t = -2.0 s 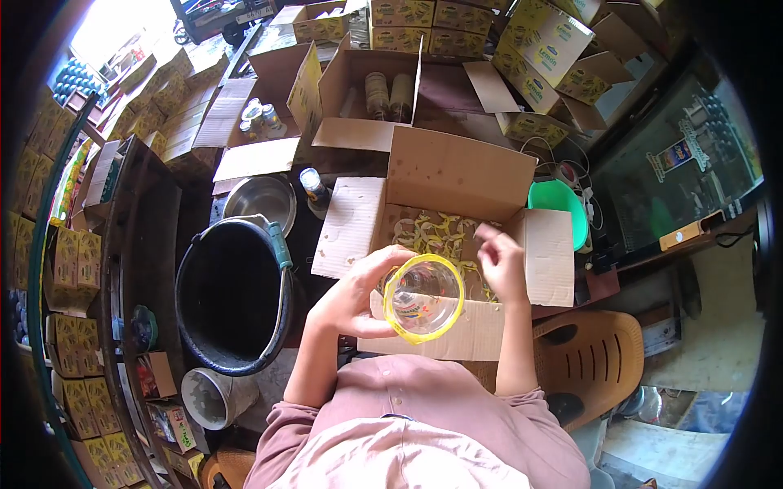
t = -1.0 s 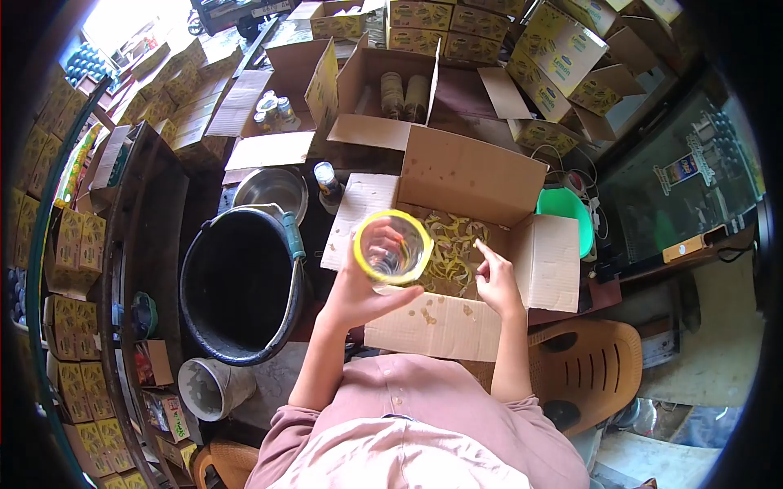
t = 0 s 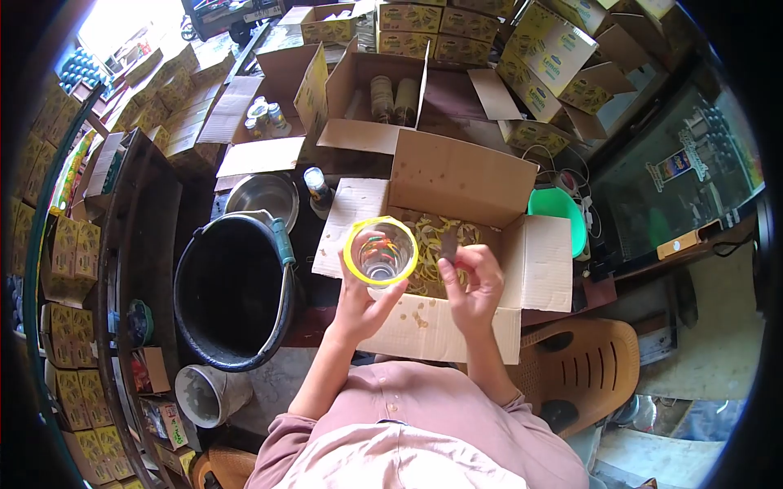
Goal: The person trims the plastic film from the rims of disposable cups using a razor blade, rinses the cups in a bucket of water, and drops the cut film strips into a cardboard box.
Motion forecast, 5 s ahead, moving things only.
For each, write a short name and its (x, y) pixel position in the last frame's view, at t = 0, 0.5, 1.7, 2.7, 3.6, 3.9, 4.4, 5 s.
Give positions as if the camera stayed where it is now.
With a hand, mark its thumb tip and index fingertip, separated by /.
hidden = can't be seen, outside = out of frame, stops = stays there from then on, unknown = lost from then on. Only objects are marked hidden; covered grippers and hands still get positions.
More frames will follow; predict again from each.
clear plastic cup with yellow rim: (380, 254) (381, 264) (404, 261) (408, 263) (415, 271) (408, 266) (413, 271) (413, 271)
gray razor blade: (449, 247) (429, 268) (449, 257) (449, 245) (460, 254) (457, 265) (456, 255) (457, 256)
left hand: (404, 283)/(377, 237) (404, 291)/(382, 249) (422, 292)/(395, 237) (415, 297)/(397, 241) (422, 305)/(409, 247) (418, 300)/(403, 243) (418, 304)/(408, 250) (419, 307)/(411, 250)
right hand: (442, 262)/(449, 253) (423, 281)/(430, 276) (440, 278)/(450, 267) (447, 265)/(452, 248) (451, 276)/(459, 263) (445, 285)/(458, 276) (445, 276)/(455, 266) (451, 275)/(456, 261)

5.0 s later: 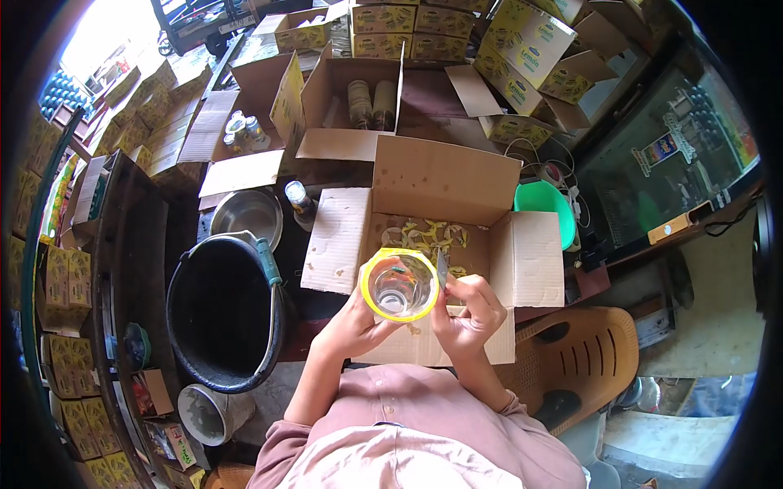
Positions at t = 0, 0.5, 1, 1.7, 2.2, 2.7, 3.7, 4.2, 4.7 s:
clear plastic cup with yellow rim: (399, 285) (404, 291) (396, 289) (398, 294) (399, 298) (401, 296) (389, 290) (393, 295) (391, 299)
left hand: (407, 319)/(395, 264) (410, 328)/(400, 268) (402, 323)/(393, 259) (402, 331)/(400, 269) (401, 337)/(400, 272) (398, 331)/(404, 270) (397, 323)/(391, 257) (403, 333)/(396, 267) (400, 339)/(396, 270)

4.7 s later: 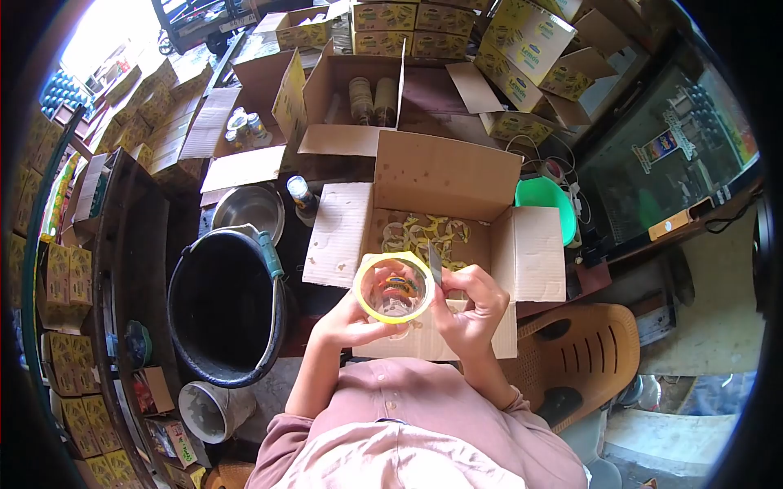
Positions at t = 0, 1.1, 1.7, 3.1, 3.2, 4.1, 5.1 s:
clear plastic cup with yellow rim: (394, 290) (399, 269) (405, 277) (397, 270) (394, 267) (405, 280) (401, 276)
left hand: (403, 329)/(399, 261) (424, 297)/(399, 243) (420, 308)/(404, 253) (416, 302)/(399, 249) (413, 298)/(397, 247) (416, 315)/(405, 258) (417, 312)/(405, 255)

